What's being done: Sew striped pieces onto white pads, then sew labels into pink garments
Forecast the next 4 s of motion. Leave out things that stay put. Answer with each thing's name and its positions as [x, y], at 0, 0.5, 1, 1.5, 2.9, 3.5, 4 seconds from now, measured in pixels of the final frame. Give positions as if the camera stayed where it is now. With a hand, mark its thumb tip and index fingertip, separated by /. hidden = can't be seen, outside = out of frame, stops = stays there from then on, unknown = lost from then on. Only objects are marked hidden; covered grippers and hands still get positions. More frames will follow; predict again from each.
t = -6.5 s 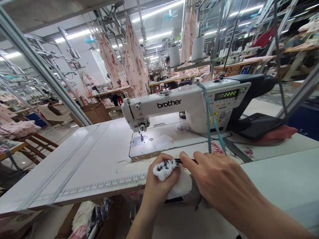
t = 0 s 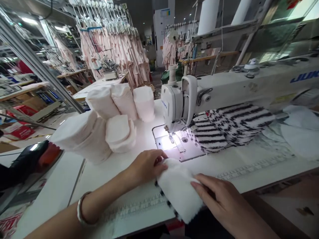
white fleece piece: [179, 189] [177, 183] [201, 172] [254, 142] hidden hidden hidden
striped fleece piece with white pad: [165, 199] [166, 195] [177, 185] [179, 173] [168, 180] [167, 174] [167, 180]
left hand: [167, 167]/[167, 162] [164, 154]/[163, 159] [162, 167]/[165, 161] [161, 162]/[165, 157] [160, 154]/[156, 152] [159, 150]/[158, 150] [157, 178]/[152, 177]
right hand: [193, 183]/[198, 194] [198, 203]/[188, 190] [217, 167]/[215, 163] [239, 179]/[224, 169] [193, 182]/[183, 172] [186, 170]/[188, 170] [188, 189]/[180, 188]

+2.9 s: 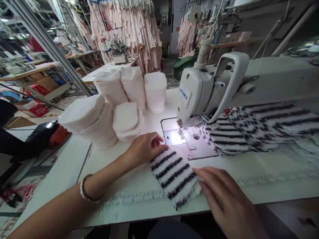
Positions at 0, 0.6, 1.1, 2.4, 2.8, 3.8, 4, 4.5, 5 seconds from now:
striped fleece piece with white pad: [174, 177] [176, 171] [173, 176] [175, 175] [178, 181] [183, 174] [181, 178] [182, 161] [182, 154]
left hand: [168, 148]/[163, 145] [169, 144]/[167, 144] [163, 172]/[157, 170] [177, 153]/[175, 155] [176, 155]/[172, 156] [178, 155]/[184, 152] [181, 169]/[190, 162] [175, 150]/[185, 143] [173, 140]/[179, 143]
right hand: [203, 183]/[193, 171] [199, 172]/[199, 171] [197, 191]/[187, 187] unknown

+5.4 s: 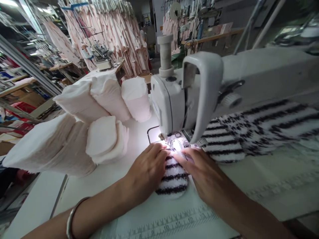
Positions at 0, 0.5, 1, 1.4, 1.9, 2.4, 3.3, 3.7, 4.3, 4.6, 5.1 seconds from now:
striped fleece piece with white pad: [173, 175] [169, 173] [171, 173] [168, 163] [163, 151] [158, 145] [166, 157] [162, 163] [171, 159] [167, 154] [163, 148]
left hand: [163, 161]/[172, 158] [163, 184]/[165, 184] [163, 184]/[166, 183] [168, 190]/[180, 190] [164, 167]/[171, 167] [161, 159]/[169, 156] [161, 159]/[166, 154] [157, 163]/[166, 159] [168, 162]/[168, 157] [169, 176]/[178, 171] [170, 173]/[178, 169]
right hand: [195, 168]/[175, 157] [206, 196]/[185, 184] [211, 201]/[190, 185] [197, 218]/[177, 191] [189, 184]/[170, 170] [193, 163]/[172, 156] [189, 169]/[172, 160] [187, 179]/[167, 162] [190, 164]/[173, 157] [214, 183]/[184, 164] [200, 180]/[177, 163]

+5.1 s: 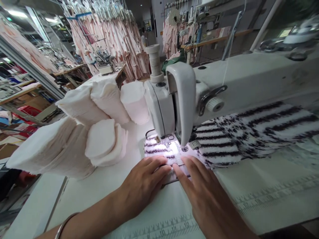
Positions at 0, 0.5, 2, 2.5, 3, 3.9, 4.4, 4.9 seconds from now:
striped fleece piece with white pad: [159, 150] [151, 137] hidden outside [151, 238] outside [67, 222] [57, 209]
striped fleece piece with white pad: [217, 145] [217, 145] hidden hidden hidden hidden hidden [231, 152]
left hand: [165, 175]/[174, 171] [159, 156]/[167, 150] unknown
right hand: [195, 182]/[174, 165] [192, 173]/[171, 157] unknown

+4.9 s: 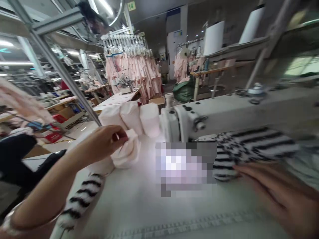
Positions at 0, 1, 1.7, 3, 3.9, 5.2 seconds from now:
striped fleece piece with white pad: [225, 163] [180, 203] [166, 195] [161, 199] [173, 194] [173, 177]
left hand: [128, 140]/[125, 143] [177, 197]/[182, 185] [157, 181]/[157, 175] [156, 176]/[151, 178] [170, 192]/[179, 177] [167, 181]/[169, 183]

